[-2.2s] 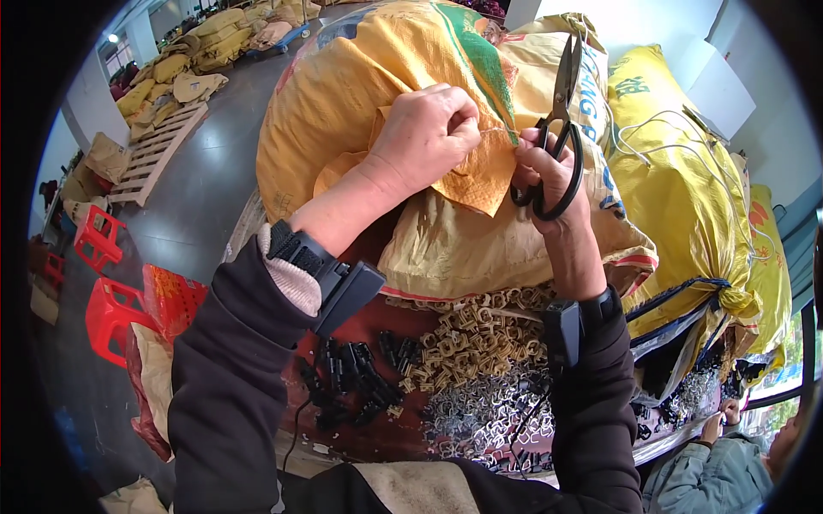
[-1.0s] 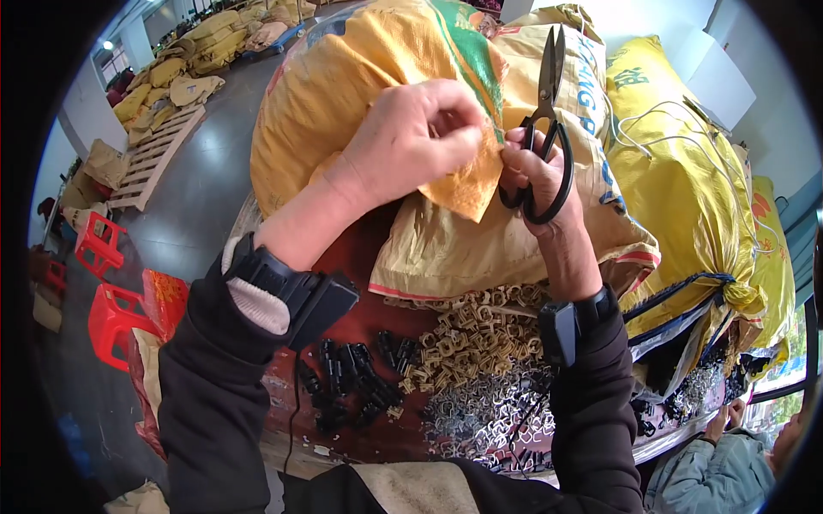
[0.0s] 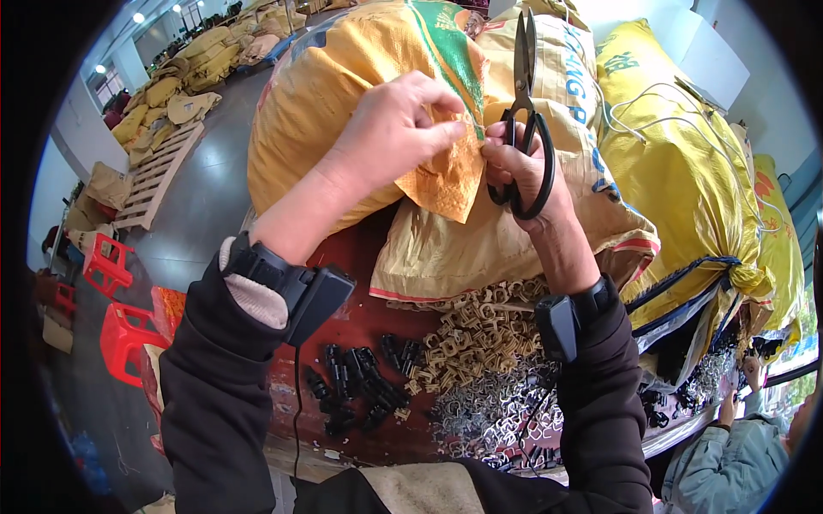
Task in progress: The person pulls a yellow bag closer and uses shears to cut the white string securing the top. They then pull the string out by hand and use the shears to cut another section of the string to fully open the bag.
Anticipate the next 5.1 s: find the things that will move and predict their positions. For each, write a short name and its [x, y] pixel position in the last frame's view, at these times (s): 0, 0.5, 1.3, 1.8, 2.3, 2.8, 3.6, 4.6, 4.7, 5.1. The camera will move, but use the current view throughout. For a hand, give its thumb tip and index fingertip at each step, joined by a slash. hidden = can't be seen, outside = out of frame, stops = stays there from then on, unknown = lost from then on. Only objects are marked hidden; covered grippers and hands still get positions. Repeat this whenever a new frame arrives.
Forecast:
black-handled shears: [523, 109] [524, 108] [514, 107] [515, 109] [516, 113] [516, 113] [520, 119] [519, 126] [528, 126] [516, 108]
orange-yellow woven bag with green stripe: [354, 87] [363, 85] [369, 82] [370, 79] [376, 79] stops
thin white string: hidden hidden [454, 128] [468, 123] hidden hidden [475, 127] [427, 125] [434, 127] [459, 133]
left hand: [458, 124]/[453, 118] [459, 116]/[449, 115] [445, 130]/[432, 126] [458, 120]/[451, 115] [446, 141]/[451, 125] [464, 134]/[459, 125] [467, 114]/[460, 115] [430, 132]/[424, 132] [438, 137]/[430, 135] [454, 140]/[446, 133]

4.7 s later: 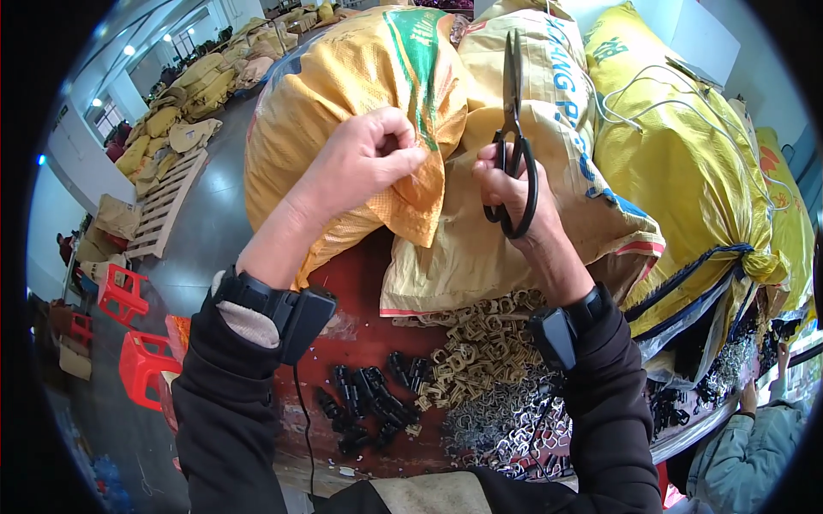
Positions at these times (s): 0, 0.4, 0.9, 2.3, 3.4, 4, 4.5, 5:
black-handled shears: [511, 131] [494, 115] [493, 118] [493, 119] [496, 123] [496, 127] [497, 118] [527, 102]
thin white string: [411, 146] [438, 148] hidden hidden [441, 148] [444, 147] hidden hidden
left hand: [416, 156]/[409, 154] [434, 156]/[425, 150] [435, 143]/[428, 145] [437, 153]/[436, 147] [439, 151]/[434, 145] [445, 153]/[438, 143] [437, 133]/[435, 144] [463, 175]/[457, 145]
right hand: [476, 167]/[479, 156] [455, 150]/[461, 136] [454, 160]/[462, 140] [455, 160]/[461, 144] [455, 164]/[461, 151] [458, 165]/[463, 153] [455, 157]/[460, 144] [477, 137]/[481, 125]

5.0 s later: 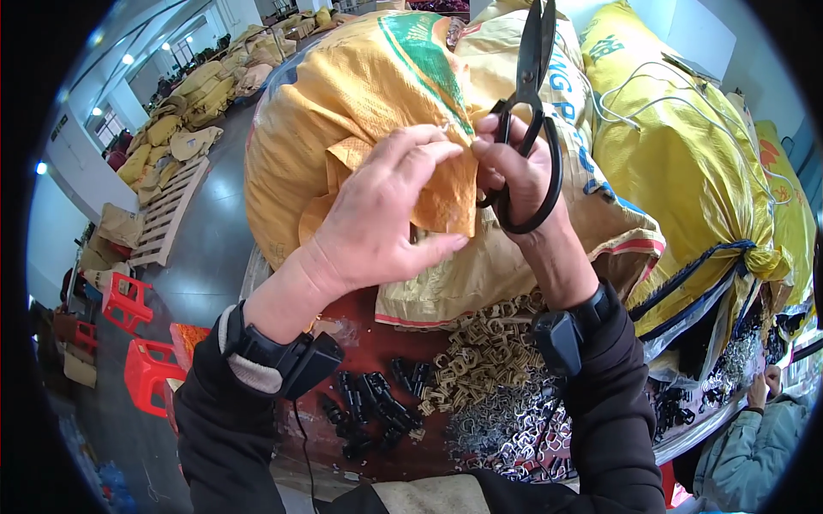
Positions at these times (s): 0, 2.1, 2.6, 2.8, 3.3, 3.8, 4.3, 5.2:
black-handled shears: [526, 105] [444, 228] [448, 236] [449, 238] [453, 244] [464, 229] [457, 249] [512, 235]
orange-yellow woven bag with green stripe: [360, 113] [327, 117] [323, 108] [324, 113] [328, 118] [326, 121] stops
left hand: [462, 181]/[456, 150] [364, 89]/[381, 85] [388, 123]/[401, 126] [398, 134]/[406, 139] [398, 149]/[402, 153] [399, 155]/[397, 156] [400, 162]/[400, 164] [397, 163]/[398, 172]
right hand: [476, 142]/[480, 130] [494, 239]/[423, 283] [499, 257]/[428, 300] unknown

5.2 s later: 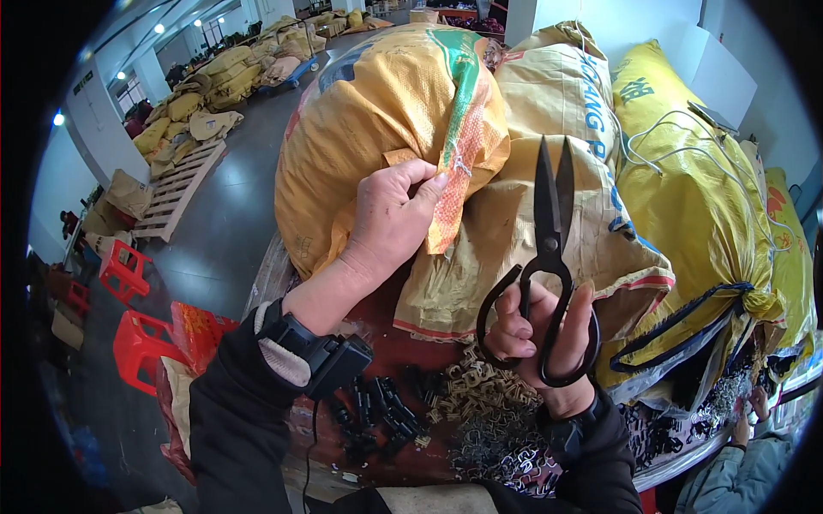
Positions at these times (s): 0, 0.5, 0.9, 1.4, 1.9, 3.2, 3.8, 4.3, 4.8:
black-handled shears: [548, 258] [494, 266] [513, 270] [506, 274] [517, 255] [524, 251] [543, 257] [532, 270] [517, 262]
left hand: [446, 178]/[443, 186] [449, 178]/[446, 184] [460, 173]/[456, 179] [447, 172]/[444, 179] [463, 177]/[459, 182] [479, 171]/[480, 170] [485, 156]/[491, 155] [482, 146]/[495, 135] [477, 161]/[485, 145]
right hand: [598, 284]/[507, 308] [546, 273]/[470, 321] [554, 294]/[481, 316] [550, 288]/[480, 330] [564, 275]/[489, 307] [571, 276]/[496, 306] [591, 285]/[515, 308] [581, 294]/[506, 324] [567, 281]/[497, 318]

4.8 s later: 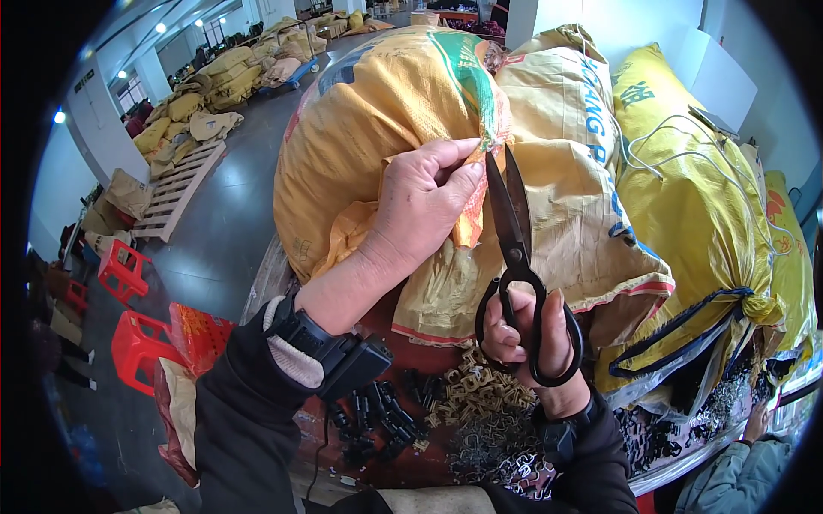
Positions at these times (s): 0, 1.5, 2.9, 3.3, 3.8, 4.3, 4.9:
black-handled shears: [517, 267] [565, 152] [561, 146] [556, 153] [547, 146] stops
thin white string: [491, 144] [513, 179] [518, 174] [509, 180] [508, 174] [511, 175] [491, 172]
left hand: [478, 165]/[486, 149] [485, 186]/[491, 174] [496, 172]/[498, 162] [489, 176]/[483, 175] [484, 178]/[480, 176] [493, 169]/[484, 166] [491, 180]/[481, 176]
right hand: [567, 287]/[496, 323] [527, 185]/[526, 177] [524, 185]/[525, 173] [523, 183]/[523, 179] [504, 180]/[513, 167] [507, 184]/[514, 167] [509, 187]/[517, 173]

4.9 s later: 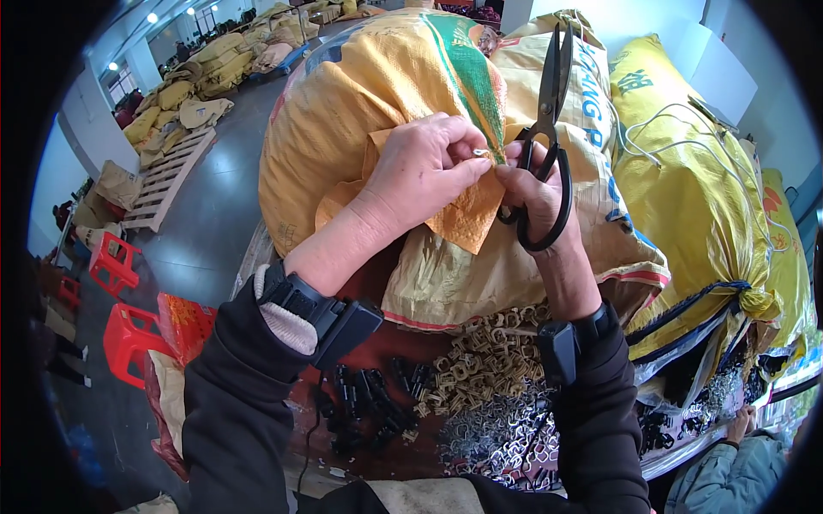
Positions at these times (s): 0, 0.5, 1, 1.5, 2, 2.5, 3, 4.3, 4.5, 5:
black-handled shears: [544, 131] [545, 137] [545, 139] [540, 140] [543, 142] [550, 146] [540, 148] [533, 151] [528, 149] [535, 151]
thin white string: [481, 152] [490, 146] [495, 141] [493, 141] [473, 155] [484, 155] hidden [471, 165] [465, 166] [464, 163]
left hand: [482, 160]/[471, 157] [482, 151]/[489, 158] [485, 144]/[482, 136] [490, 146]/[486, 149] [465, 169]/[464, 186] [478, 161]/[476, 151] [472, 165]/[463, 158] [458, 169]/[451, 162] [449, 173]/[438, 169] [449, 195]/[449, 188]
right hand: [500, 168]/[509, 154] [504, 170]/[507, 161] [502, 174]/[507, 162] [499, 176]/[506, 164] [501, 178]/[506, 169] [508, 181]/[510, 171] [500, 188]/[503, 179] [491, 189]/[499, 181] stops

